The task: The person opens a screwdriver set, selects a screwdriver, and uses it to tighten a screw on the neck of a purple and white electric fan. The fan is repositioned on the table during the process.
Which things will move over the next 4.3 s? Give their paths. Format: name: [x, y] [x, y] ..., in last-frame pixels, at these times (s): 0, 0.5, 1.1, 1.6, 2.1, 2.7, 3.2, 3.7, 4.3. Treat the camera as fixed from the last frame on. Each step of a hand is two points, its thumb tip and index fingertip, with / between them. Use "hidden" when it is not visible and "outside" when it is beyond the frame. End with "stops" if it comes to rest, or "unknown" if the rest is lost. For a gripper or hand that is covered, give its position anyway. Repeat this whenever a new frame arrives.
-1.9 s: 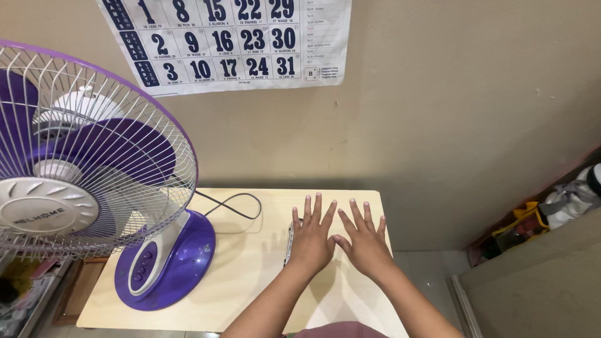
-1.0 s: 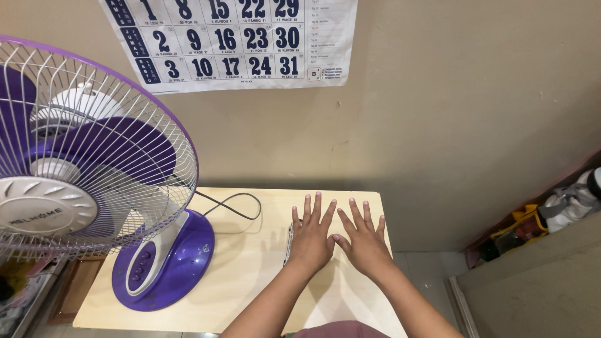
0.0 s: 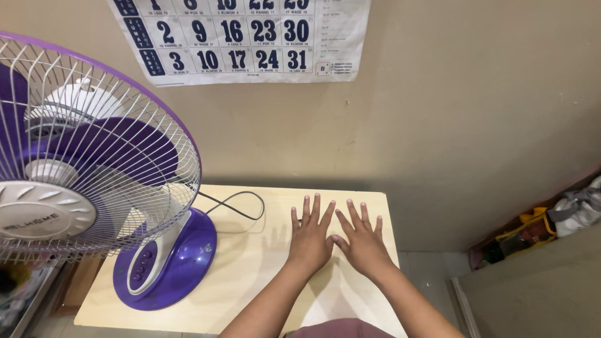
black screwdriver case with clear lid: [295, 243] [295, 243] [296, 245] [299, 248] [306, 248] [312, 238] [312, 246] [320, 247] [321, 255]
white screwdriver bit tray: hidden [303, 242] [304, 247] [306, 250] [312, 249] [319, 240] [316, 246] [323, 246] [324, 256]
blue screwdriver handle: hidden [301, 254] [303, 260] [303, 262] [308, 262] [323, 252] [312, 252] [315, 252] [324, 265]
left hand: [332, 238]/[332, 202] [310, 264]/[290, 238] [312, 268]/[300, 261] [313, 271]/[296, 261] [316, 264]/[299, 256] [304, 240]/[316, 236] [328, 257]/[302, 233] [325, 259]/[308, 228] [308, 257]/[308, 252]
right hand: [334, 239]/[339, 212] [312, 265]/[314, 246] [309, 264]/[311, 256] [317, 256]/[315, 260] [314, 258]/[319, 259] [325, 237]/[324, 239] [330, 243]/[326, 245] [330, 247]/[322, 237] [335, 252]/[329, 242]

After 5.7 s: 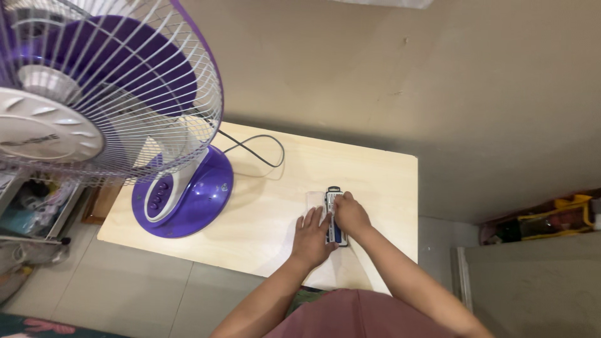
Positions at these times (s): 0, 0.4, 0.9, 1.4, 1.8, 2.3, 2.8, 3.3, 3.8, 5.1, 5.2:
black screwdriver case with clear lid: [333, 218] [336, 217] [337, 217] [337, 217] [337, 217] [337, 216] [330, 217] [333, 219] [334, 220] [354, 242] [354, 242]
white screwdriver bit tray: [334, 217] [337, 217] [337, 217] [337, 217] [337, 217] [338, 216] [332, 215] [337, 215] [342, 215] [360, 214] [358, 213]
blue screwdriver handle: [337, 231] [338, 230] [319, 219] [318, 225] [318, 226] [322, 229] [326, 232] [330, 235] [319, 231] hidden hidden
left hand: [336, 247]/[329, 213] [337, 247]/[329, 213] [325, 224]/[321, 220] [323, 232]/[314, 226] [332, 231]/[319, 211] [338, 239]/[323, 213] [319, 229]/[312, 212] [326, 223]/[315, 208] [317, 218]/[308, 210] [357, 211]/[351, 205] [358, 209]/[352, 201]
right hand: [335, 204]/[337, 203] [334, 219]/[339, 208] [339, 214]/[342, 206] [346, 214]/[345, 206] [343, 215]/[341, 206] [339, 217]/[349, 207] [339, 220]/[343, 217] [343, 216]/[347, 211] [348, 216]/[352, 208] [370, 218]/[371, 200] [370, 217]/[369, 201]

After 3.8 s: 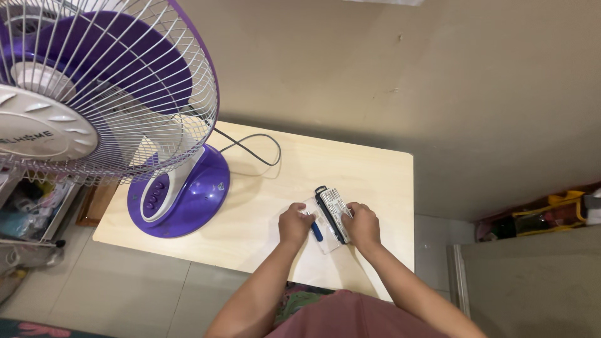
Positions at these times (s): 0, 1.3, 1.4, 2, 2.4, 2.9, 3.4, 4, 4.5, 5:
black screwdriver case with clear lid: [330, 219] [348, 239] stops
white screwdriver bit tray: [338, 213] [354, 211] [352, 210] [351, 208] [354, 216] [360, 224] [364, 229] [375, 233] [364, 216] [371, 215]
left hand: [313, 217]/[304, 209] [351, 209]/[345, 202] [352, 207]/[346, 198] [353, 204]/[349, 197] [354, 210]/[349, 200] [354, 212]/[344, 198] [357, 217]/[337, 197] [368, 219]/[347, 197] [359, 204]/[337, 187] [365, 201]/[346, 181]
right hand: [344, 214]/[348, 207] [364, 215]/[364, 198] [364, 214]/[363, 198] [363, 210]/[363, 195] [366, 212]/[362, 200] [365, 219]/[352, 201] [366, 218]/[353, 203] [377, 227]/[374, 213] [373, 213]/[380, 201] [381, 210]/[404, 206]

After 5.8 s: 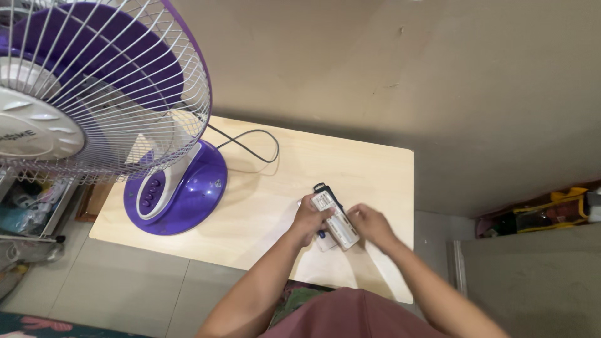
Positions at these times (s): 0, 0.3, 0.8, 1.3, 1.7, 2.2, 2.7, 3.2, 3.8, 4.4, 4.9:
black screwdriver case with clear lid: [335, 210] [335, 210] [335, 206] [334, 207] [333, 209] [330, 207] [331, 209] [332, 208] [337, 207] [373, 183] [380, 170]
white screwdriver bit tray: [335, 220] [333, 210] [335, 206] [335, 209] [334, 210] [331, 208] [332, 210] [332, 208] [337, 207] [373, 184] [380, 167]
blue screwdriver handle: [321, 233] [321, 233] [321, 233] [321, 233] [321, 233] [321, 233] [318, 224] [309, 188] [325, 186] [335, 184] [355, 170]
left hand: [334, 210]/[322, 197] [332, 203]/[320, 189] [330, 194]/[323, 184] [325, 193]/[322, 186] [325, 194]/[323, 187] [317, 201]/[313, 194] [318, 228]/[319, 221] [325, 199]/[309, 194] [336, 206]/[321, 193] [347, 191]/[333, 191] [350, 178]/[356, 186]
right hand: [351, 214]/[349, 217] [337, 226]/[347, 219] [333, 225]/[350, 221] [332, 227]/[347, 221] [330, 228]/[349, 223] [331, 227]/[341, 214] [307, 247]/[319, 247] [339, 229]/[345, 230] [334, 230]/[352, 202] [364, 201]/[383, 204] [374, 177]/[369, 177]

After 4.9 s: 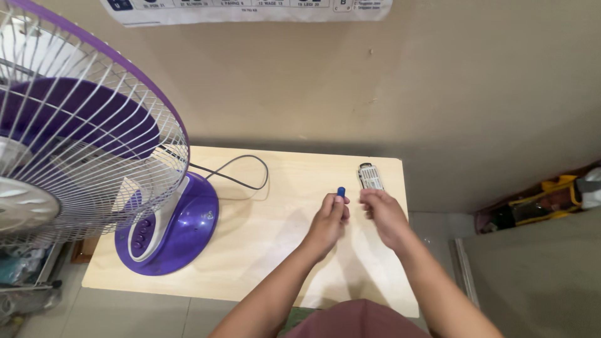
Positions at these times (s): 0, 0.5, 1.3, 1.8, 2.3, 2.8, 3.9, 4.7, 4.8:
blue screwdriver handle: [340, 195] [321, 216] [319, 229] [314, 230] [311, 232] [259, 243] [29, 276] [144, 177] [119, 168]
small metal screwdriver bit: hidden [355, 210] [349, 217] [351, 215] [339, 207] [281, 212] [78, 216] hidden hidden
left hand: [339, 198]/[347, 205] [311, 213]/[318, 209] [314, 224]/[319, 219] [310, 222]/[319, 223] [308, 224]/[314, 228] [260, 234]/[275, 234] outside outside outside/[23, 212]
right hand: [364, 194]/[360, 194] [365, 202]/[350, 198] [356, 215]/[357, 206] [351, 223]/[350, 207] [337, 214]/[330, 202] [278, 227]/[273, 212] [85, 228]/[76, 217] [163, 135]/[173, 137] [129, 117]/[147, 121]

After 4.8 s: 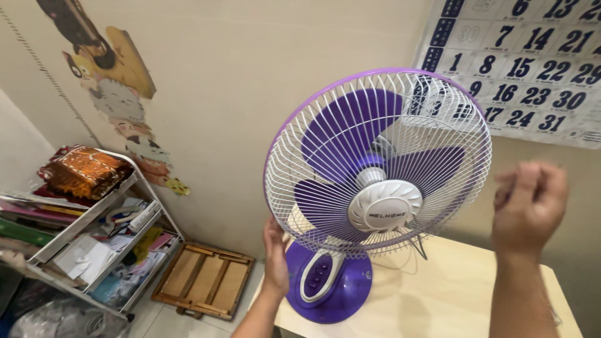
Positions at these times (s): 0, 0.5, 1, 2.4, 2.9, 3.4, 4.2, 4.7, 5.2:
purple and white electric fan: [364, 199] [363, 200] [360, 188] [414, 269] [421, 271] [431, 268] [448, 267] [452, 260] [459, 265]
blue screwdriver handle: [507, 198] [490, 122] hidden hidden hidden hidden hidden hidden [449, 257]
left hand: [273, 231]/[274, 213] [354, 246]/[355, 236] [353, 234]/[344, 226] [332, 258]/[343, 248] [340, 255]/[352, 245] [357, 246]/[361, 240] [417, 273]/[414, 266] [427, 287]/[419, 277] [427, 281]/[422, 268]
right hand: [527, 166]/[521, 171] [476, 101]/[479, 100] [470, 75]/[477, 71] outside outside outside [572, 258]/[565, 258] [450, 263]/[441, 251] [441, 266]/[427, 260]

